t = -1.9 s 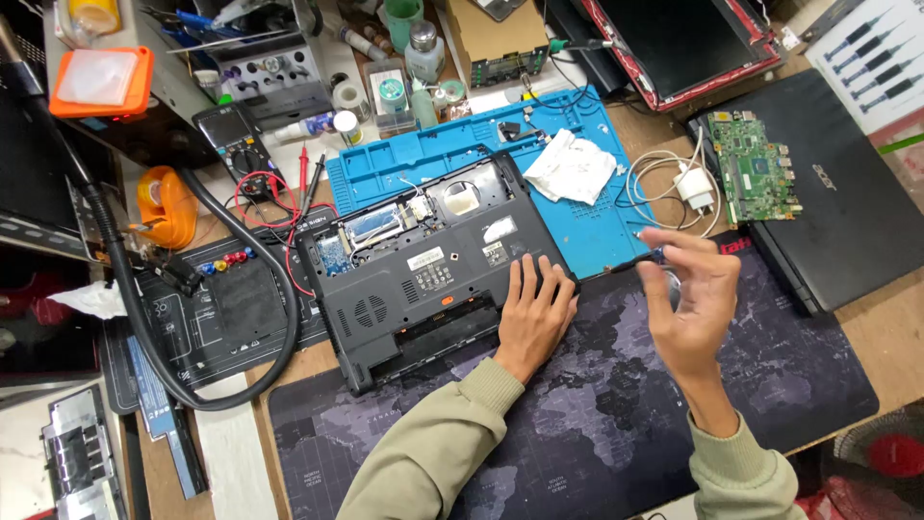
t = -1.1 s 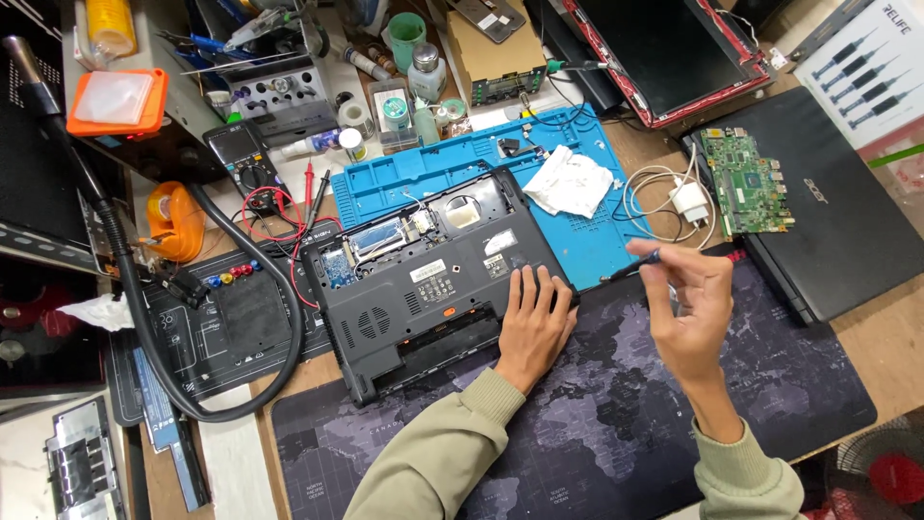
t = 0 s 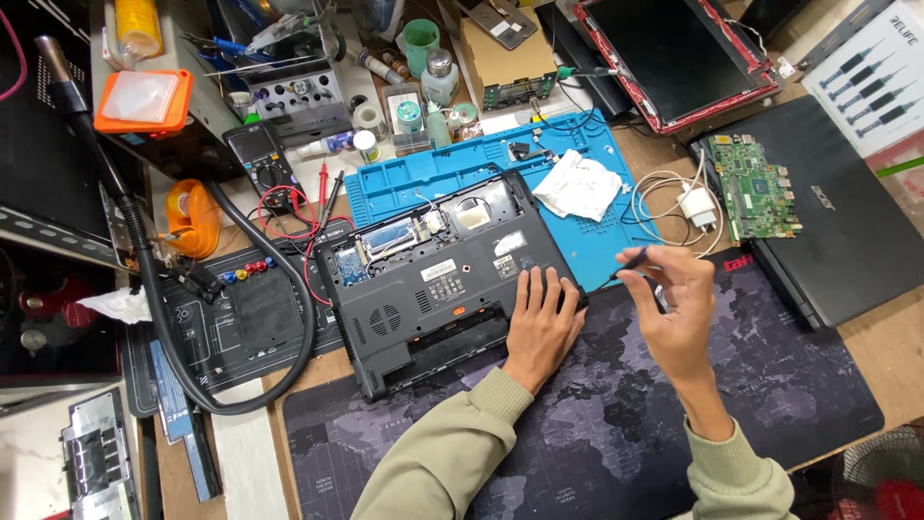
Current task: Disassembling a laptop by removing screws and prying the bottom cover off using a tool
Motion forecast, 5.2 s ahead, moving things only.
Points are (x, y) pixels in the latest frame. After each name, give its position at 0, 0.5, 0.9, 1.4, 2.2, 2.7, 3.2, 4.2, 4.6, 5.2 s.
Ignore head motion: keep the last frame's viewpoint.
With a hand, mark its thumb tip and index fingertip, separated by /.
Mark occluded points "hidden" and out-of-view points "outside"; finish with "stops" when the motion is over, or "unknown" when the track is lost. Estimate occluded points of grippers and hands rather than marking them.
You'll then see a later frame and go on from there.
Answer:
dark-handled precision screwdriver: (624, 269) (614, 188) (578, 188) (573, 189) (571, 189) (589, 196) (611, 190) (584, 190) (577, 193) (575, 195)
left hand: (583, 305)/(566, 283) (584, 307)/(566, 283) (594, 310)/(567, 274) (480, 163)/(477, 160) (469, 147)/(472, 145) (503, 203)/(499, 201) (509, 234)/(512, 226) (507, 227)/(514, 220) (510, 227)/(516, 220) (497, 224)/(505, 215)
right hand: (625, 270)/(654, 247) (610, 199)/(613, 180) (578, 188)/(570, 178) (576, 193)/(570, 181) (573, 193)/(568, 181) (596, 185)/(582, 181) (623, 179)/(612, 176) (603, 184)/(609, 176) (591, 187)/(599, 179) (591, 189)/(597, 180)

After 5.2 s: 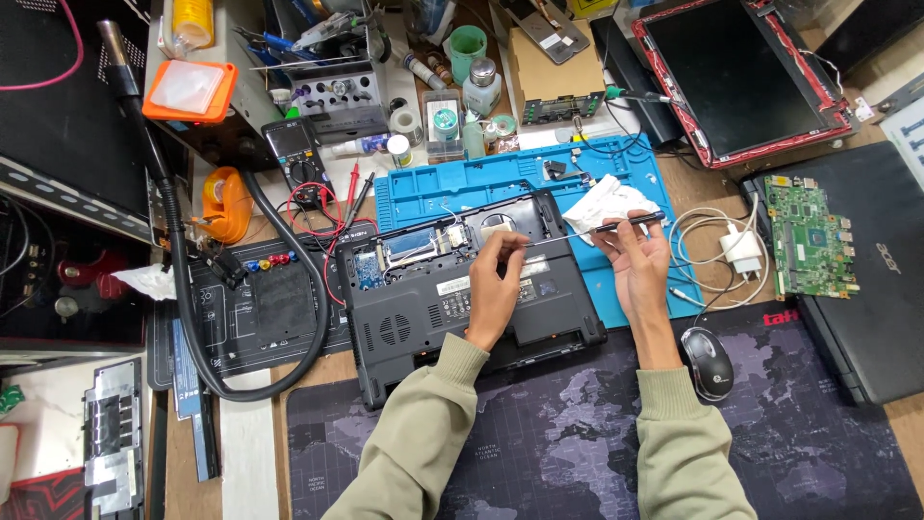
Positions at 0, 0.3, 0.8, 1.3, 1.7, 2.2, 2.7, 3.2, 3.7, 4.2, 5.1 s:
dark-handled precision screwdriver: (606, 227) (608, 228) (602, 227) (597, 229) (378, 417) (367, 423) (366, 421) (353, 423) (341, 432) (385, 388) (590, 232)
left hand: (519, 250)/(528, 242) (521, 251)/(532, 243) (538, 258)/(523, 227) (427, 400)/(399, 342) (401, 399)/(375, 358) (402, 398)/(372, 361) (402, 402)/(370, 363) (400, 399)/(371, 362) (400, 400)/(375, 364) (419, 420)/(377, 366) (479, 243)/(473, 235)
right hand: (624, 223)/(632, 214) (624, 223)/(633, 214) (618, 224)/(638, 204) (609, 220)/(664, 197) (389, 417)/(387, 418) (381, 422)/(372, 419) (372, 430)/(367, 425) (364, 432)/(352, 427) (357, 441)/(337, 443) (392, 400)/(379, 391) (590, 217)/(613, 190)

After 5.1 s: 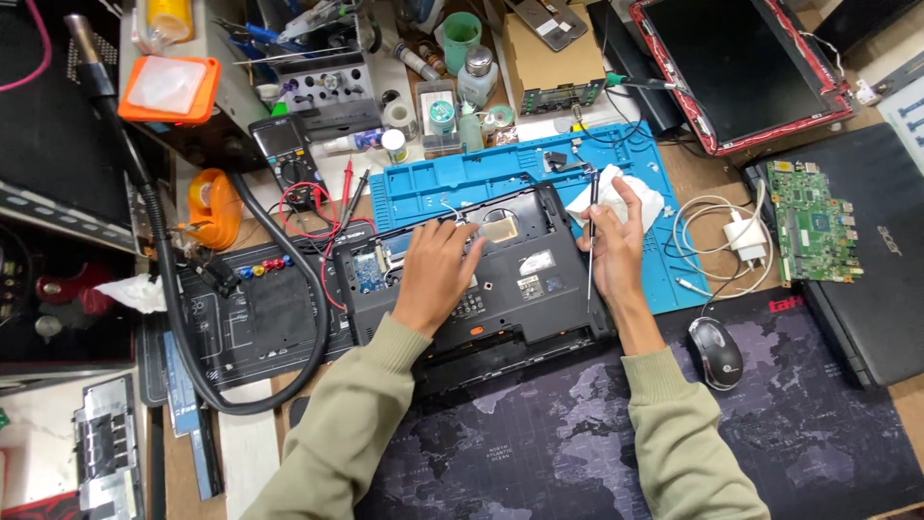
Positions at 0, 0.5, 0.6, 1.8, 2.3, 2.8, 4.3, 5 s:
dark-handled precision screwdriver: (593, 224) (595, 219) (595, 216) (596, 216) (596, 213) (603, 213) (574, 219) (575, 220)
left hand: (483, 240)/(476, 232) (504, 165)/(506, 159) (505, 160)/(509, 153) (492, 163)/(495, 153) (484, 168)/(493, 158) (479, 186)/(483, 186) (487, 252)/(487, 255) (488, 252)/(487, 253)
right hand: (594, 209)/(616, 180) (596, 207)/(617, 179) (597, 208)/(617, 180) (599, 206)/(618, 178) (599, 206)/(618, 178) (608, 205)/(599, 186) (593, 210)/(599, 198) (596, 212)/(599, 201)

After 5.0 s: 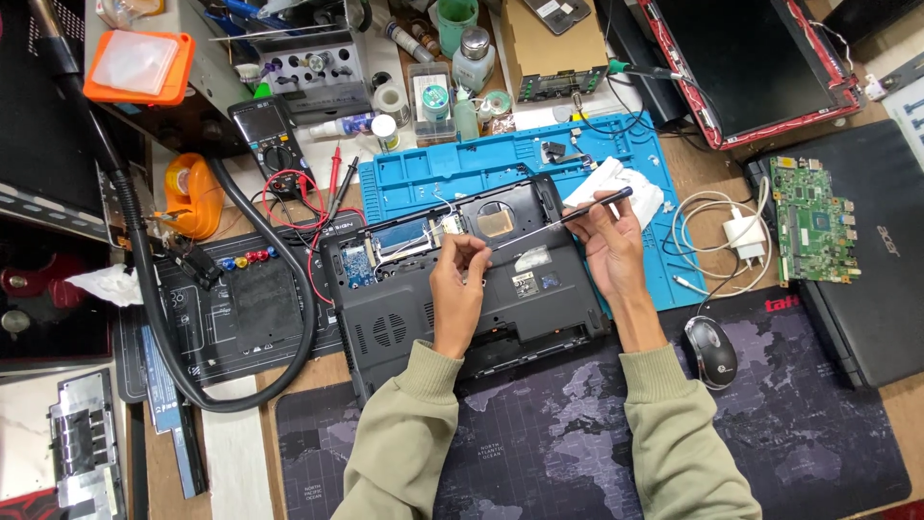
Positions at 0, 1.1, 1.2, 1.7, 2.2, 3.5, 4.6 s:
dark-handled precision screwdriver: (573, 215) (651, 344) (647, 343) (632, 349) (644, 345) (630, 344) (244, 86)
left hand: (483, 249)/(481, 250) (563, 359)/(568, 349) (561, 359)/(569, 349) (555, 356)/(568, 349) (556, 356)/(568, 348) (503, 342)/(503, 330) (322, 249)/(334, 243)
right hand: (595, 207)/(599, 195) (653, 345)/(692, 335) (648, 347)/(684, 335) (626, 346)/(652, 337) (638, 348)/(661, 344) (611, 352)/(651, 342) (257, 98)/(249, 97)

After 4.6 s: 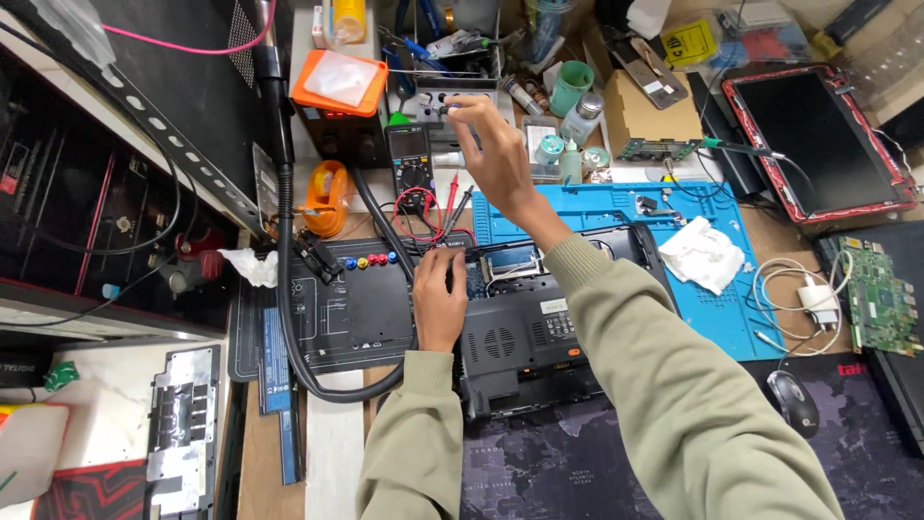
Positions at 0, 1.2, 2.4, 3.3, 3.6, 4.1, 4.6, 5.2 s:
metal tweezers: hidden (580, 97) (627, 230) (558, 265) (556, 263) (559, 260) (568, 254) (558, 262)
black laptop with open underside: (549, 318) (560, 316) (568, 316) stops
left hand: (458, 257)/(464, 254) (462, 257)/(467, 252) (509, 295)/(498, 282) (505, 294)/(501, 279) (505, 294)/(502, 279) (504, 294)/(509, 283) stops
right hand: (453, 119)/(452, 118) (557, 103)/(559, 89) (611, 233)/(616, 224) (549, 267)/(548, 259) stops

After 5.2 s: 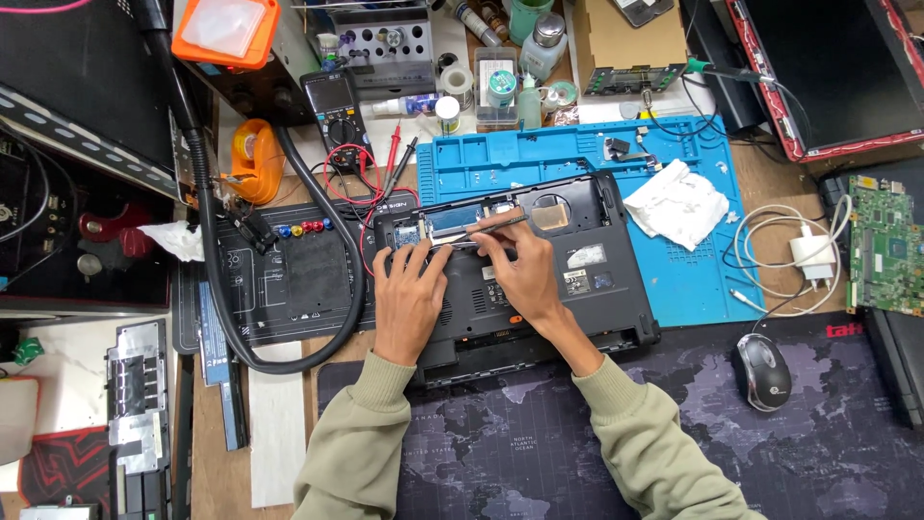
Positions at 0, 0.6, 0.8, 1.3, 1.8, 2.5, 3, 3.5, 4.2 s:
metal tweezers: (485, 228) (531, 206) (555, 199) (533, 214) (528, 217) stops
left hand: (437, 268)/(450, 249) (457, 262)/(465, 243) (468, 260)/(471, 244) stops
right hand: (478, 232)/(480, 226) (512, 213)/(515, 204) (537, 204)/(543, 195) (510, 223)/(514, 213) stops

